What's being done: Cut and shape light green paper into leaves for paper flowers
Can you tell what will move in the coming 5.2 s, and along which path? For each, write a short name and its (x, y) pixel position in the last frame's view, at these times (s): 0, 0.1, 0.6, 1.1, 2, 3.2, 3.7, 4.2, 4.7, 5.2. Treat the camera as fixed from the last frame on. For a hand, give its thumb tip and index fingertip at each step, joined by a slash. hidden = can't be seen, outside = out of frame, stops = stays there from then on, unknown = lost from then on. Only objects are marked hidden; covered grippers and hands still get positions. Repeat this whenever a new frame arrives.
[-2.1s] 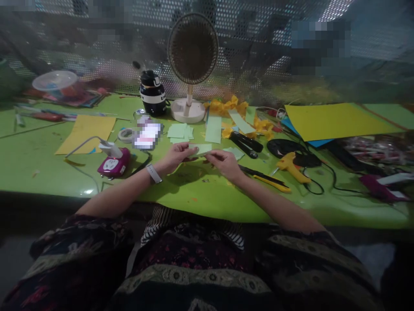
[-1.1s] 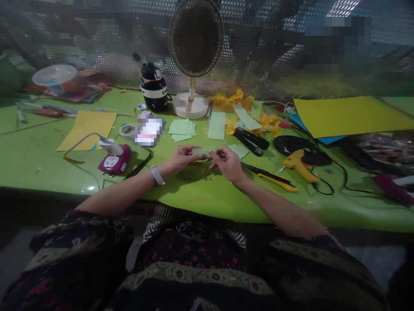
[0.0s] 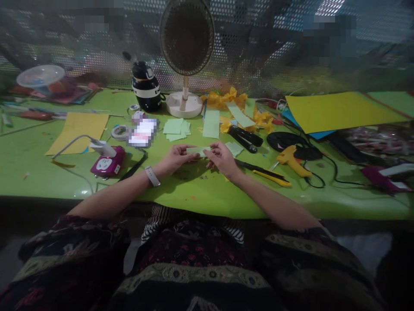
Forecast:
left hand: (198, 156)/(199, 150) (199, 156)/(199, 150) (196, 157)/(198, 149) (197, 163)/(200, 153) (190, 157)/(192, 148) (189, 156)/(189, 149) (188, 152)/(182, 142) (187, 148)/(183, 141) (188, 150)/(185, 144) (188, 150)/(185, 146)
right hand: (201, 151)/(208, 150) (200, 153)/(206, 156) (198, 158)/(201, 161) (197, 161)/(202, 163) (204, 158)/(208, 161) (209, 150)/(210, 153) (230, 152)/(230, 147) (233, 150)/(231, 152) stops

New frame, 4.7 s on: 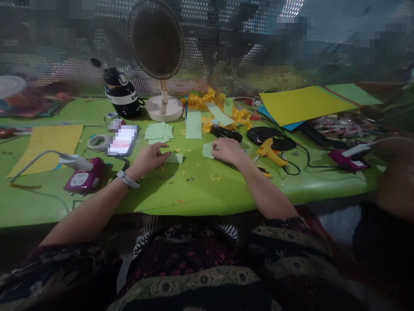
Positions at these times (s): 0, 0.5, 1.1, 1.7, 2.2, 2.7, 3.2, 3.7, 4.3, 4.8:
small folded light green paper: hidden hidden hidden (215, 146) (213, 141) (180, 159) stops
left hand: (171, 154)/(168, 148) (171, 153)/(169, 150) (171, 155)/(170, 152) (172, 156)/(170, 154) (174, 149)/(174, 153) (183, 159)/(185, 159) (184, 163)/(188, 159) stops
right hand: (214, 152)/(214, 151) (217, 150)/(215, 151) (214, 150)/(216, 150) (218, 152)/(218, 153) (212, 142)/(210, 144) (186, 164)/(183, 164) (186, 160)/(188, 161) (185, 161)/(187, 162) (185, 162)/(187, 162) (184, 162)/(190, 159)

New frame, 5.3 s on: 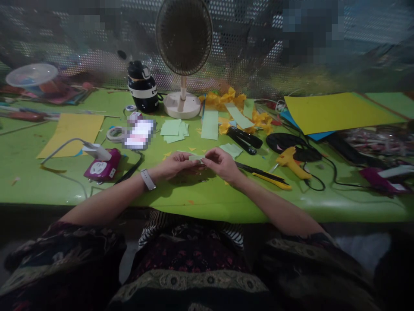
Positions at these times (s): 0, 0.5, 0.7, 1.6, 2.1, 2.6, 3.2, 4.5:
left hand: (200, 163)/(203, 162) (201, 165)/(203, 165) (200, 165)/(200, 169) (198, 162)/(197, 167) (200, 166)/(200, 169) (193, 160)/(192, 161) (196, 155)/(193, 160) (199, 168)/(202, 168)
right hand: (200, 162)/(205, 159) (200, 161)/(204, 162) (199, 161)/(205, 162) (201, 167)/(204, 169) (200, 168)/(204, 172) (202, 164)/(208, 166) (202, 168)/(201, 165) (199, 162)/(204, 165)

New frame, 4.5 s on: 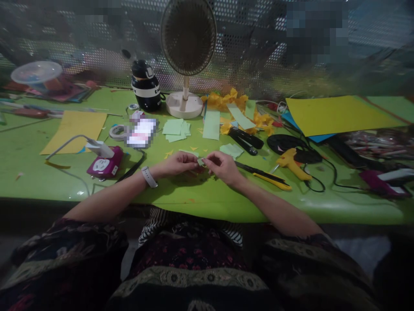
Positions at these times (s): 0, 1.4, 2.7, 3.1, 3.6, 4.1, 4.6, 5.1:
small folded light green paper: (201, 162) (201, 163) (200, 163) (202, 161) (202, 164) (201, 162) (181, 134) (183, 136)
left hand: (200, 167)/(203, 168) (201, 166)/(203, 169) (203, 169)/(200, 171) (202, 165)/(198, 169) (202, 165)/(198, 168) (201, 164)/(197, 166) (178, 130)/(178, 134) (182, 134)/(180, 137)
right hand: (201, 161)/(205, 164) (201, 161)/(206, 164) (200, 162)/(205, 170) (203, 163)/(208, 170) (202, 163)/(205, 170) (203, 162)/(205, 168) (236, 124)/(237, 135) (234, 130)/(237, 139)

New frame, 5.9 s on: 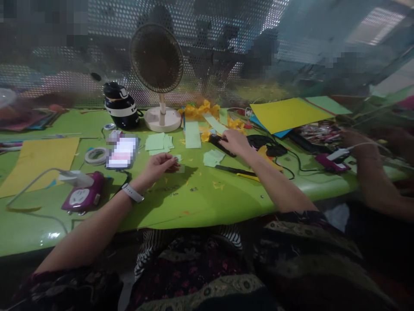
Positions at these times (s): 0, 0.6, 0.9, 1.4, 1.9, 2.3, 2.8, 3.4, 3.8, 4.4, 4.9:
black-handled scissors: hidden hidden hidden hidden hidden hidden hidden (249, 127) (192, 148) (179, 163) (185, 163)
black stapler: (222, 145) (227, 147) (230, 149) stops
right hand: (219, 141)/(221, 140) (230, 147)/(225, 140) (229, 144)/(227, 141) (205, 139)/(205, 133) (217, 134)/(216, 132) (236, 143)/(237, 142) (237, 143)/(232, 139) (251, 125)/(250, 124) (202, 145)/(206, 142) (182, 168)/(184, 170) (186, 177)/(184, 175)

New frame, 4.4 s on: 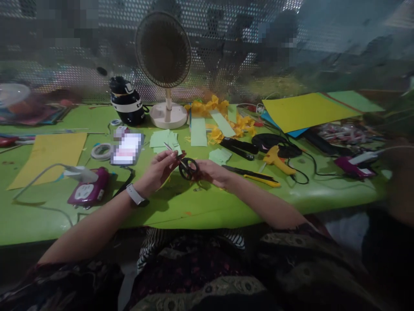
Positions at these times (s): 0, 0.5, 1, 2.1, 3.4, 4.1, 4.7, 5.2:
right hand: (185, 168)/(187, 169) (189, 177)/(187, 175) (185, 175)/(192, 170) stops

